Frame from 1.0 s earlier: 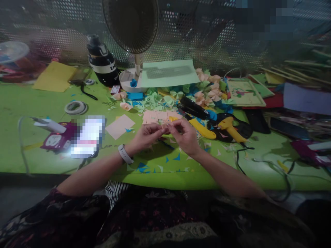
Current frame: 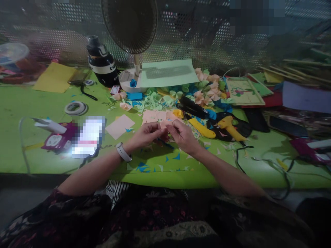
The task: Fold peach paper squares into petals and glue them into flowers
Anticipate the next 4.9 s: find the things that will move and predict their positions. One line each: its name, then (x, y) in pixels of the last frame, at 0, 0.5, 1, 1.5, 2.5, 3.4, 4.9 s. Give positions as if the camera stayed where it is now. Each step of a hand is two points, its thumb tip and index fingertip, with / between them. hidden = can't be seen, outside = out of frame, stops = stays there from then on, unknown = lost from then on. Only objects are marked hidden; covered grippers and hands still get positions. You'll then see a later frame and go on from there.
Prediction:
black-handled scissors: hidden hidden (179, 131) (179, 119) (170, 127) stops
folded peach paper petal: (164, 125) (164, 124) (155, 116) (152, 113) (155, 116) (155, 115) (157, 120)
left hand: (170, 130)/(165, 135) (167, 126)/(162, 130) (157, 114)/(153, 118) (155, 113)/(152, 117) (158, 115)/(154, 120) stops
right hand: (167, 126)/(174, 133) (169, 121)/(174, 130) (183, 137)/(182, 133) (180, 127)/(184, 123) (164, 135)/(172, 130) (164, 134)/(174, 132) (164, 135)/(175, 133)

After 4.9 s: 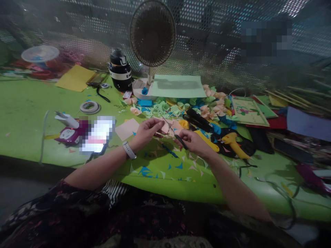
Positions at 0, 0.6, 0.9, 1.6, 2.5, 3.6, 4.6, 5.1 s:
black-handled scissors: (177, 136) (178, 136) (178, 136) (181, 132) (176, 150) stops
folded peach paper petal: (165, 127) (164, 128) (164, 126) (158, 120) (159, 123) (164, 134) (163, 137) (162, 136)
left hand: (166, 122)/(163, 125) (167, 123)/(163, 125) (166, 122)/(163, 125) (156, 115)/(157, 116) (163, 124)/(160, 114) (165, 130)/(163, 129) (160, 133)/(161, 130) (159, 130)/(160, 130)
right hand: (171, 143)/(181, 142) (172, 142)/(183, 142) (171, 141)/(182, 142) (181, 138)/(187, 138) (181, 138)/(181, 139) (171, 127)/(168, 126) (166, 127)/(166, 123) (169, 124)/(167, 123)

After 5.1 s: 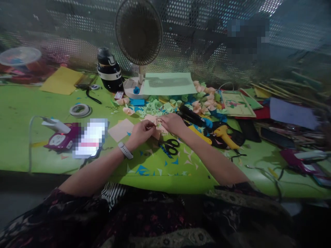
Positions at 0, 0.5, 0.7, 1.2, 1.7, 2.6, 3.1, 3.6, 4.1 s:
folded peach paper petal: hidden (161, 127) (162, 130) (167, 131) stops
left hand: (154, 129)/(155, 128) (160, 121)/(162, 131) (162, 125)/(162, 130) (166, 132)/(170, 134) (170, 136)/(169, 142) (170, 136)/(169, 141) (169, 133)/(164, 139) (166, 129)/(161, 133) (165, 128)/(160, 132)
right hand: (163, 122)/(161, 121) (166, 128)/(160, 126) (165, 135)/(159, 132) (170, 131)/(170, 132) (170, 132)/(171, 135) (168, 132)/(173, 138) (168, 132)/(171, 138) (168, 136)/(171, 139) (168, 133)/(172, 138)

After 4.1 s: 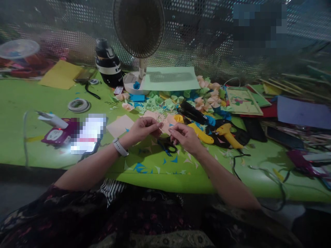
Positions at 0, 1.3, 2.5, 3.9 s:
left hand: (164, 125)/(159, 129) (164, 128)/(159, 132) (167, 133)/(166, 135) (167, 128)/(162, 131)
right hand: (167, 131)/(171, 135) (169, 134)/(164, 133) (168, 132)/(168, 133) (168, 136)/(171, 137)

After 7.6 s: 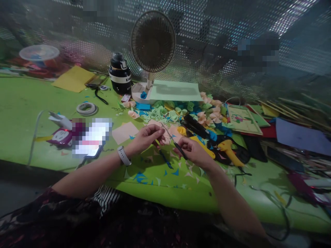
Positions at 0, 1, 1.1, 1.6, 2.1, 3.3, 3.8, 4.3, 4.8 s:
folded peach paper petal: (163, 132) (166, 136) (166, 136) (165, 132) (165, 132) (170, 142) (171, 141) (166, 136) (166, 139)
left hand: (167, 130)/(164, 134) (168, 134)/(164, 137) (168, 134)/(164, 137) (166, 132)/(162, 133) (164, 131)/(162, 130) (171, 141)/(166, 143) (172, 142)/(169, 143) (167, 129)/(161, 140) (167, 131)/(161, 142)
right hand: (170, 153)/(180, 150) (171, 149)/(179, 149) (172, 149)/(181, 149) (172, 145)/(180, 146) (175, 149)/(177, 146) (172, 138)/(174, 140) (172, 139)/(175, 141) (162, 116)/(159, 119) (162, 92)/(159, 93)

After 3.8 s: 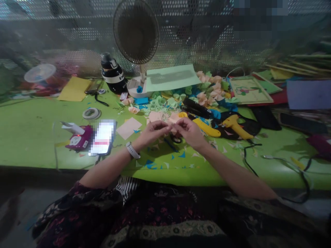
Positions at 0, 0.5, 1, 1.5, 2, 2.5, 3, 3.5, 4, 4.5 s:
folded peach paper petal: (172, 127) (165, 123) (167, 126) (167, 128) (167, 129) (168, 129) (169, 130) (155, 114) (150, 107) (142, 105)
left hand: (172, 128)/(170, 129) (165, 116)/(162, 128) (165, 118)/(163, 130) (167, 119)/(164, 132) (167, 120)/(164, 133) (167, 120)/(164, 134) (168, 121)/(166, 134) (153, 106)/(153, 115) (149, 103)/(149, 109) (143, 99)/(142, 106)
right hand: (171, 124)/(176, 127) (160, 106)/(158, 109) (156, 83)/(154, 85) (150, 90)/(151, 87) (148, 89)/(150, 88) (148, 90)/(151, 88) (149, 92)/(151, 86) (172, 118)/(172, 120) (175, 127)/(175, 129) (169, 120)/(170, 121)

